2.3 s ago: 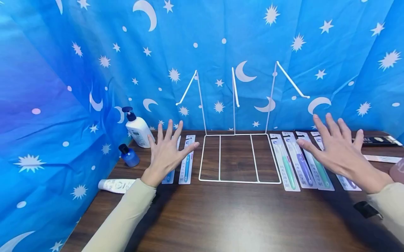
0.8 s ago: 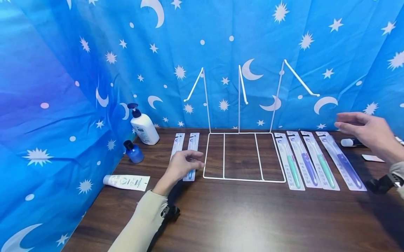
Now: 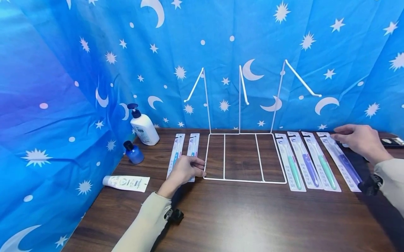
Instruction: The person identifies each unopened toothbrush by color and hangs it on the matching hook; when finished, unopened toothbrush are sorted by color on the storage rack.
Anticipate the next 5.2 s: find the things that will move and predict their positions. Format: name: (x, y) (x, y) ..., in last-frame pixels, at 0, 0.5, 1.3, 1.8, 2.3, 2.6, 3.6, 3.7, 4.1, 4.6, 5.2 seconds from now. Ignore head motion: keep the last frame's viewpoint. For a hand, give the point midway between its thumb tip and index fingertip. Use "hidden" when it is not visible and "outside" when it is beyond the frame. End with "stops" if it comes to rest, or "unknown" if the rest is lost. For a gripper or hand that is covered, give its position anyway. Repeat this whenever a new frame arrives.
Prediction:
packaged purple toothbrush: (342, 161) (337, 159) (342, 154) (348, 141) (348, 130) (340, 126) (311, 132) (309, 132) (302, 127) (295, 117) (288, 105)
right hand: (337, 134) (334, 138) (346, 130) (367, 121) (366, 111) (363, 103) (330, 110) (327, 111) (317, 109) (309, 101) (301, 90)

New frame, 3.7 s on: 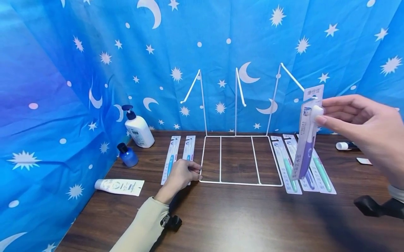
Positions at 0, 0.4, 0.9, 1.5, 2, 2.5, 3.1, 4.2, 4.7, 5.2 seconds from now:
packaged purple toothbrush: (307, 134) (300, 129) (292, 119) (283, 106) (281, 101) stops
packaged green toothbrush: (319, 167) (319, 167) (319, 167) (319, 167) (319, 167) (319, 167) (319, 167) (313, 162) (319, 158) (311, 142)
right hand: (323, 113) (313, 111) (305, 103) (297, 93) (294, 89) (306, 102) (315, 133) (314, 145) (317, 135) (321, 118)

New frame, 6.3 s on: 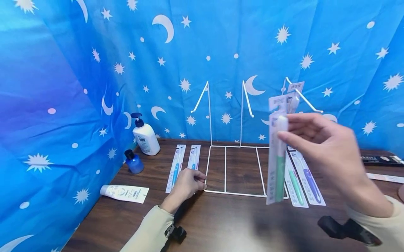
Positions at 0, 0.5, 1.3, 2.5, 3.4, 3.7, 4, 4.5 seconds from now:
packaged green toothbrush: (278, 150) (256, 152) (248, 134) (245, 121) stops
right hand: (287, 129) (261, 133) (254, 119) (265, 122) (312, 132) (307, 143) (305, 150) (302, 155)

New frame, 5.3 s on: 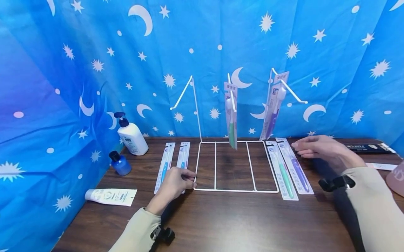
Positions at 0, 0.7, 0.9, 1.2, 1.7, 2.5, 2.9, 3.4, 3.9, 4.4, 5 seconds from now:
packaged purple toothbrush: (294, 165) (293, 165) (297, 165) (302, 159) (307, 145) (316, 139) (307, 139) (292, 130) (282, 119) (279, 113) (279, 112)
right hand: (298, 144) (289, 146) (291, 146) (300, 138) (315, 120) (331, 114) (318, 119) (301, 113) (293, 103) (289, 98) (293, 100)

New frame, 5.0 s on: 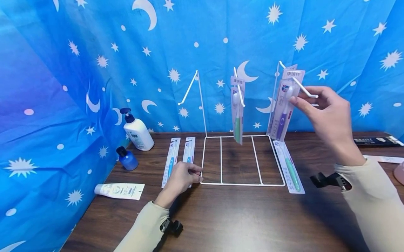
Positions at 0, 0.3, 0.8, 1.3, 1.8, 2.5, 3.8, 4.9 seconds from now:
packaged green toothbrush: (288, 165) (288, 165) (288, 165) (288, 165) (288, 165) (293, 164) (327, 117) (250, 143)
right hand: (301, 94) (313, 95) (302, 115) (291, 135) (285, 142) (292, 140) (344, 91) (257, 122)

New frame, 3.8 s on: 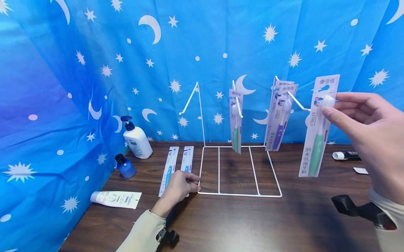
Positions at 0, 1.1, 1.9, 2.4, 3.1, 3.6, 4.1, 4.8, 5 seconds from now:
packaged green toothbrush: (319, 127) (248, 150) (239, 136) (238, 127) stops
right hand: (334, 104) (255, 131) (245, 120) (243, 113) (242, 111) (255, 125) (278, 153) (278, 176) (277, 179)

